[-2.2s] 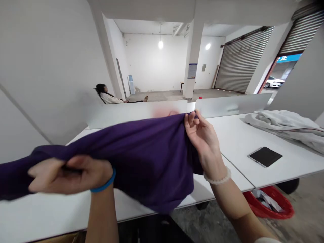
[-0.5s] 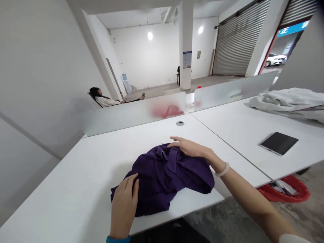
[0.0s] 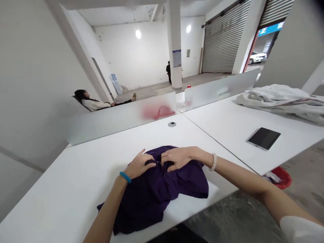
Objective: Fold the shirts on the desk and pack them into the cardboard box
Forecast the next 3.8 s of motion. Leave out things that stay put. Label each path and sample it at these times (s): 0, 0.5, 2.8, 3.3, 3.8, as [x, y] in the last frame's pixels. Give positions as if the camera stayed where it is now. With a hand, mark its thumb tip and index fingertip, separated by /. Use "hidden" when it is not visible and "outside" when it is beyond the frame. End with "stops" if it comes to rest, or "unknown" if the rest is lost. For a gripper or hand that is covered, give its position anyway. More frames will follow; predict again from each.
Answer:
purple button-up shirt: [154, 186] [156, 180] [162, 182] [168, 189] [165, 184]
left hand: [155, 163]/[155, 164] [143, 161]/[137, 147] unknown
right hand: [169, 171]/[164, 170] [165, 152]/[167, 154] [137, 80]/[137, 79] [171, 182]/[177, 183] [182, 220]/[181, 208]

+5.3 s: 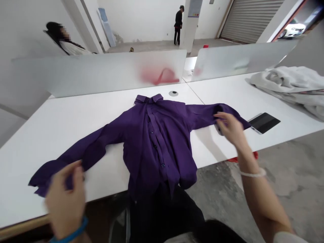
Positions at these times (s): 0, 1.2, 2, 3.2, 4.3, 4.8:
purple button-up shirt: [159, 145] [146, 148] [144, 145] [148, 146] [150, 145] [144, 144]
right hand: [218, 120]/[214, 115] [138, 101]/[138, 98] [139, 99]/[138, 95] [141, 97]/[139, 94] [139, 95]/[139, 96] [132, 106]/[136, 99]

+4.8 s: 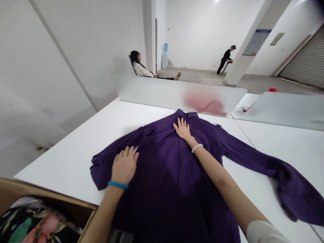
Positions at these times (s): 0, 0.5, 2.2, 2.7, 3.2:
purple button-up shirt: [178, 172] [178, 172] [177, 165] [180, 177] [183, 171]
left hand: [137, 156]/[132, 149] [129, 132]/[126, 126] [106, 130]/[103, 137] [124, 209]/[128, 200] unknown
right hand: [174, 125]/[179, 120] [176, 128]/[180, 123] [150, 133]/[151, 126] [192, 140]/[187, 135] outside

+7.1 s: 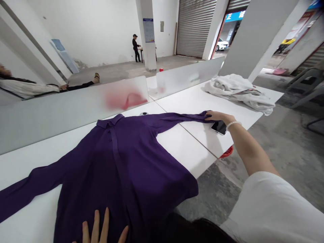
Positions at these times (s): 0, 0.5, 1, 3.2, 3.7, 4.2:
purple button-up shirt: hidden [120, 172] [124, 174] [136, 172] [133, 170] [133, 171]

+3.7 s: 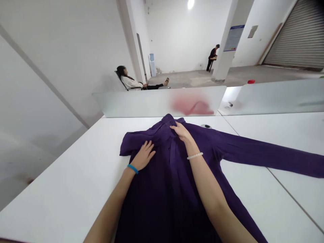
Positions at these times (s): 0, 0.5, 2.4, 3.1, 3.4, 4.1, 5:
purple button-up shirt: [175, 175] [175, 177] [171, 173] [172, 188] [171, 183] [175, 184] [177, 190]
left hand: [155, 151]/[155, 145] [129, 153]/[131, 141] [134, 149]/[136, 143] [130, 144]/[137, 141] [137, 145]/[134, 140] [133, 148]/[136, 144] outside
right hand: [169, 125]/[167, 123] [196, 133]/[196, 133] unknown

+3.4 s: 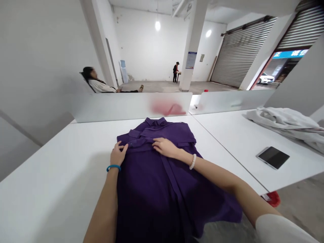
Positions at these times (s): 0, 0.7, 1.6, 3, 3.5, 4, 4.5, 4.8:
purple button-up shirt: [162, 172] [165, 172] [169, 173] [171, 199] [170, 185] [169, 172] [160, 149] [159, 149]
left hand: [126, 144]/[122, 141] [124, 146]/[126, 142] outside unknown
right hand: [155, 148]/[153, 146] [180, 142]/[179, 135] [244, 216]/[234, 222] outside unknown

